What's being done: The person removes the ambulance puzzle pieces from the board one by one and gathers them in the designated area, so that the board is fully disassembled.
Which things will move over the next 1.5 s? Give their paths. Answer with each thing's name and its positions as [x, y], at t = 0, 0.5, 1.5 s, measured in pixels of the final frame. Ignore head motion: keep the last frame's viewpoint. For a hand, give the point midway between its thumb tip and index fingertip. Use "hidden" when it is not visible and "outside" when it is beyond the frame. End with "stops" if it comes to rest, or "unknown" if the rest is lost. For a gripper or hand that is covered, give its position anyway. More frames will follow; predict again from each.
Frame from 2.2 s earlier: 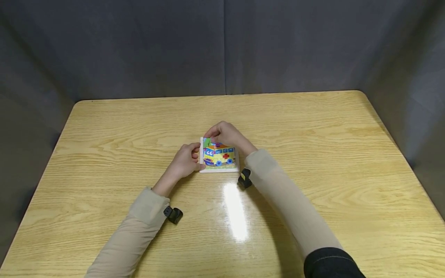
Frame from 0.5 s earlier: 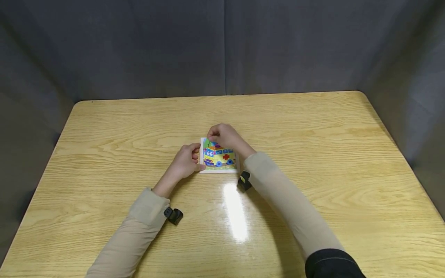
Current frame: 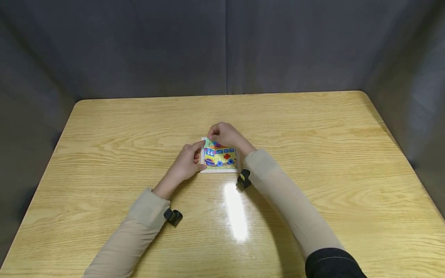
left hand: [208, 153] [213, 160] [215, 162]

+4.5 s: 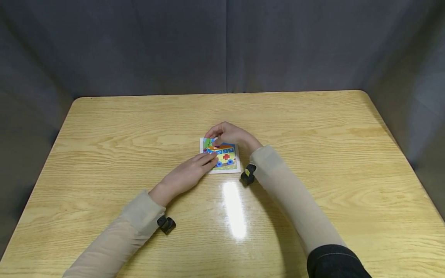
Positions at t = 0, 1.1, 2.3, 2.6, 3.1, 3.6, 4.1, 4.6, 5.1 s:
green tree corner puzzle piece: [209, 144] [210, 144] [210, 143] [209, 143] [208, 143] [208, 143] [209, 144] [202, 145] [209, 133]
right hand: [211, 142] [211, 141] [212, 141] [211, 142] [211, 142] [211, 142] [211, 140] [207, 141] [212, 129]

